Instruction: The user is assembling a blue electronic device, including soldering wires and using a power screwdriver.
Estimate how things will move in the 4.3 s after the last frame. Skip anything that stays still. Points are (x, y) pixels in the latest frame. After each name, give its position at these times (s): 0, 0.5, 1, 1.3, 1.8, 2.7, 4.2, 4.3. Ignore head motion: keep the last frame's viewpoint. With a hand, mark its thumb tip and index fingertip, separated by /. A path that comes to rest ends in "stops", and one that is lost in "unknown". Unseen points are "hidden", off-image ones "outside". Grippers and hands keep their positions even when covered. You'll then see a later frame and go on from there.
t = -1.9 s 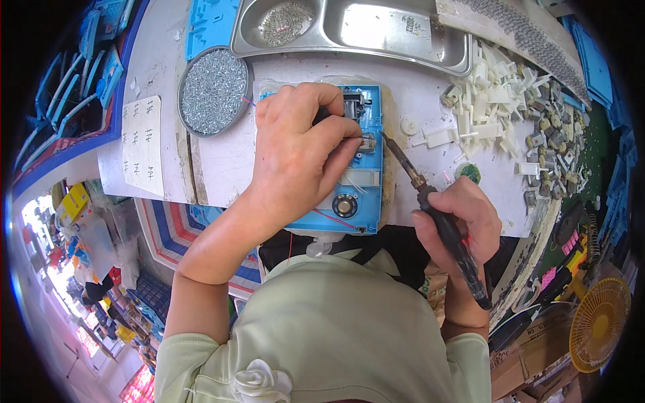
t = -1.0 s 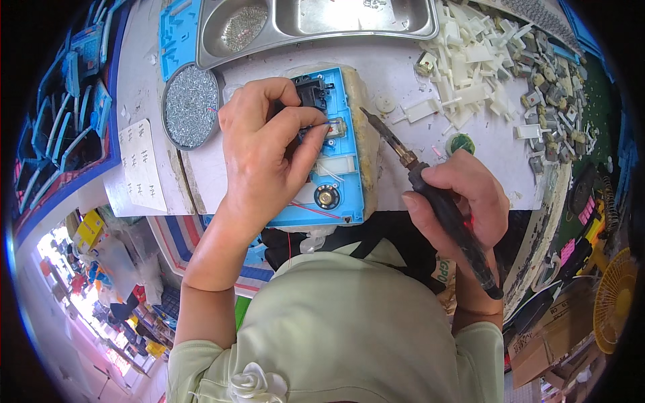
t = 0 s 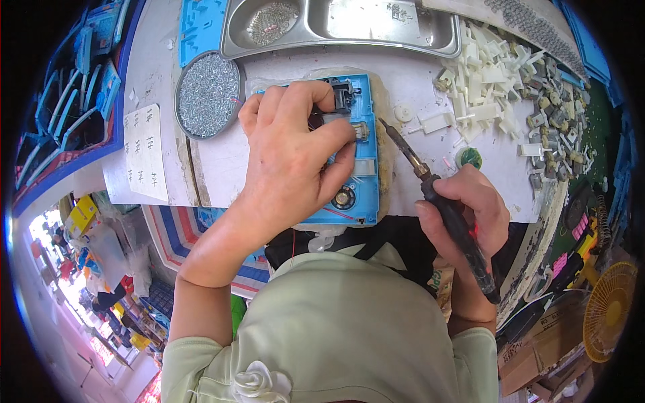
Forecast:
black soldering iron: (444, 210) (440, 216) (432, 216) (435, 215) (449, 217) (451, 217) (348, 108) (347, 113)
left hand: (341, 150)/(343, 139) (343, 147)/(345, 137) (345, 147)/(345, 137) (345, 146)/(345, 137) (345, 145)/(344, 135) (344, 150)/(346, 134) (309, 134)/(308, 130) (309, 134)/(306, 130)
right hand: (414, 202)/(439, 181) (406, 210)/(429, 189) (402, 211)/(421, 193) (403, 211)/(420, 192) (414, 215)/(432, 193) (418, 212)/(437, 192) (324, 123)/(320, 66) (327, 127)/(325, 70)

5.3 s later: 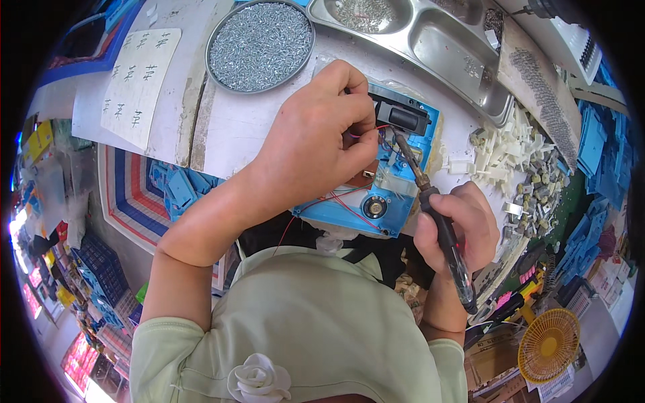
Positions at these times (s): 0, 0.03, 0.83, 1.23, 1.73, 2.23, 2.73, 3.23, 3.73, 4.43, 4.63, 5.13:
black soldering iron: (439, 215) (438, 214) (441, 213) (441, 209) (443, 207) (453, 230) (480, 214) (435, 175) (485, 215) (450, 247) stops
left hand: (367, 134)/(358, 129) (366, 134)/(358, 129) (367, 131)/(360, 128) (367, 130)/(360, 127) (371, 129)/(361, 126) (369, 129)/(361, 124) (386, 186)/(394, 177) (389, 176)/(388, 169) (377, 189)/(381, 182) (364, 191)/(366, 185) stops
right hand: (418, 209)/(434, 195) (417, 209)/(433, 195) (423, 205)/(435, 191) (421, 200)/(435, 185) (419, 200)/(438, 182) (434, 225)/(455, 211) (442, 229)/(488, 204) (404, 180)/(434, 153) (465, 233)/(498, 212) (435, 251)/(439, 231) (432, 249)/(436, 229) (437, 250)/(442, 226)

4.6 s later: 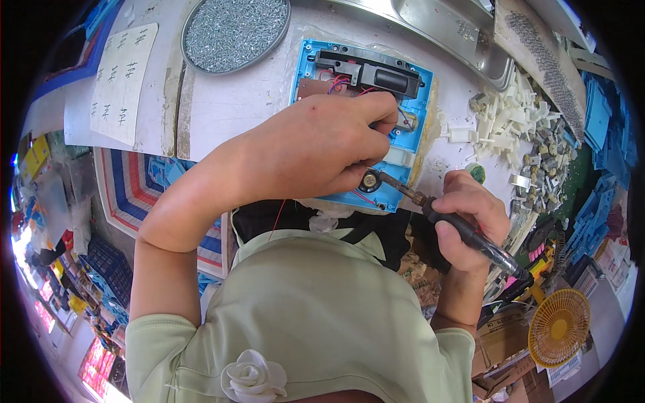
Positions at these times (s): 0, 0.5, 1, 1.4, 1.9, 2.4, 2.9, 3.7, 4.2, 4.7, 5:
black soldering iron: (453, 221) (456, 220) (466, 226) (458, 227) (453, 225) (450, 228) (474, 254) (548, 297) hidden hidden hidden
small white plastic gear: hidden hidden hidden hidden hidden hidden hidden hidden (443, 135) (412, 123) (406, 122)
left hand: (356, 165)/(359, 160) (354, 167)/(362, 160) (357, 165)/(360, 159) (356, 165)/(365, 159) (353, 170)/(362, 161) (347, 170)/(349, 165) (349, 165)/(354, 163) (335, 165)/(354, 155) (337, 168)/(373, 155) (376, 143)/(400, 125) (378, 139)/(397, 124)
right hand: (435, 225)/(438, 202) (441, 226)/(444, 199) (456, 235)/(461, 208) (445, 232)/(449, 206) (439, 228)/(444, 205) (433, 224)/(440, 205) (464, 255)/(479, 236) (554, 271)/(558, 268) (441, 147)/(447, 140) (408, 127)/(426, 134) (413, 127)/(429, 125)

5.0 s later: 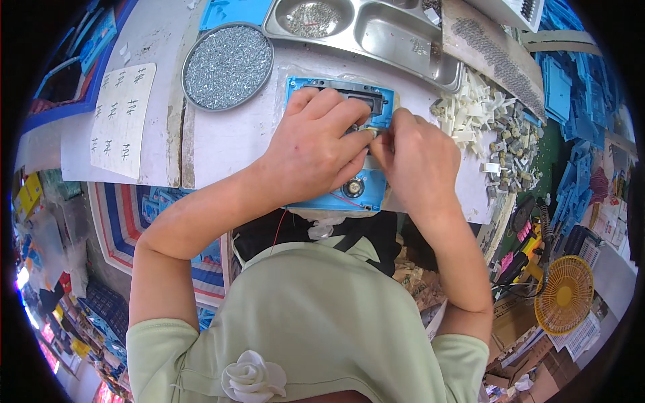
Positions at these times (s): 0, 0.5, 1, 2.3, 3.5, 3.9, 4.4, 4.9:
blue plastic cover: hidden hidden hidden (565, 101) (343, 137) (340, 141) stops
left hand: (356, 151)/(369, 137) (356, 154)/(371, 138) (354, 144)/(366, 123) (354, 122)/(362, 91) (320, 143)/(296, 78) (304, 163)/(282, 118) (226, 74)/(221, 71) (216, 59)/(206, 67)
right hand: (384, 137)/(397, 134) (382, 138)/(391, 144) (404, 144)/(401, 144) (564, 110)/(580, 121) (376, 173)/(387, 136) (379, 184)/(369, 139) (278, 58)/(277, 54) (271, 26)/(277, 23)

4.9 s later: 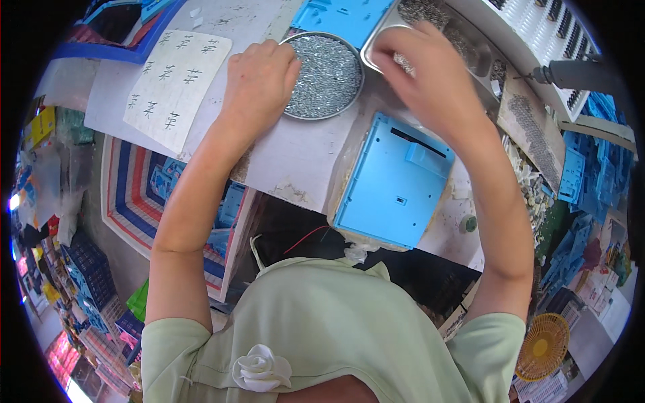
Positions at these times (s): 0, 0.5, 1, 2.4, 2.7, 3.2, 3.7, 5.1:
grey power screwdriver: (587, 76) (587, 76) (587, 76) hidden hidden hidden (560, 106) (539, 308)
left hand: (302, 62)/(288, 65) (339, 117)/(335, 115) (375, 141)/(367, 131) (383, 185)/(385, 177) (401, 228)/(410, 220) (390, 218)/(402, 196) (299, 72)/(289, 70) (390, 222)/(404, 221)
right hand: (378, 58)/(381, 56) (448, 152)/(453, 145) (355, 62)/(351, 54) (426, 200)/(431, 190) (425, 201)/(432, 189) (493, 180)/(507, 164) (598, 121)/(569, 64) (524, 334)/(546, 306)

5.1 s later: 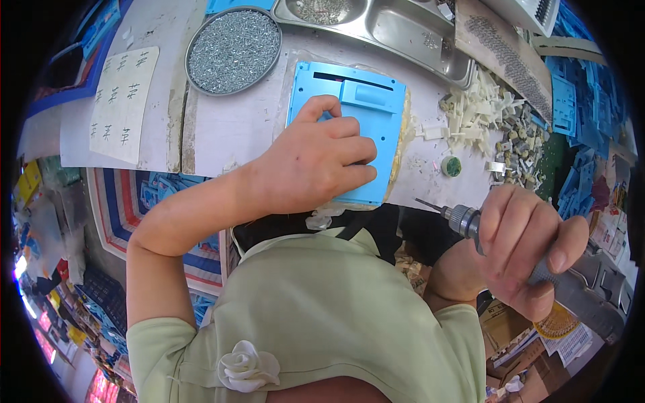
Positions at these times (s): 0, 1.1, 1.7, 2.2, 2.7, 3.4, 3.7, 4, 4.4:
grey power screwdriver: (549, 264) (532, 263) (485, 287) (475, 288) (506, 243) (524, 85) (503, 50) (517, 218) (489, 223)
left hand: (348, 179)/(363, 175) (233, 34)/(220, 43) (333, 169)/(334, 160) (340, 171)/(340, 165) (344, 176)/(339, 169) (340, 174)/(337, 170) (340, 176)/(338, 171) (344, 169)/(343, 163) (346, 168)/(346, 162)
right hand: (532, 304)/(558, 261) (494, 285)/(515, 230) (420, 278)/(443, 248) (397, 276)/(428, 264) (428, 231)/(459, 210) (461, 70)/(468, 72) (445, 52)/(443, 39) (487, 263)/(485, 195) (404, 252)/(423, 213)

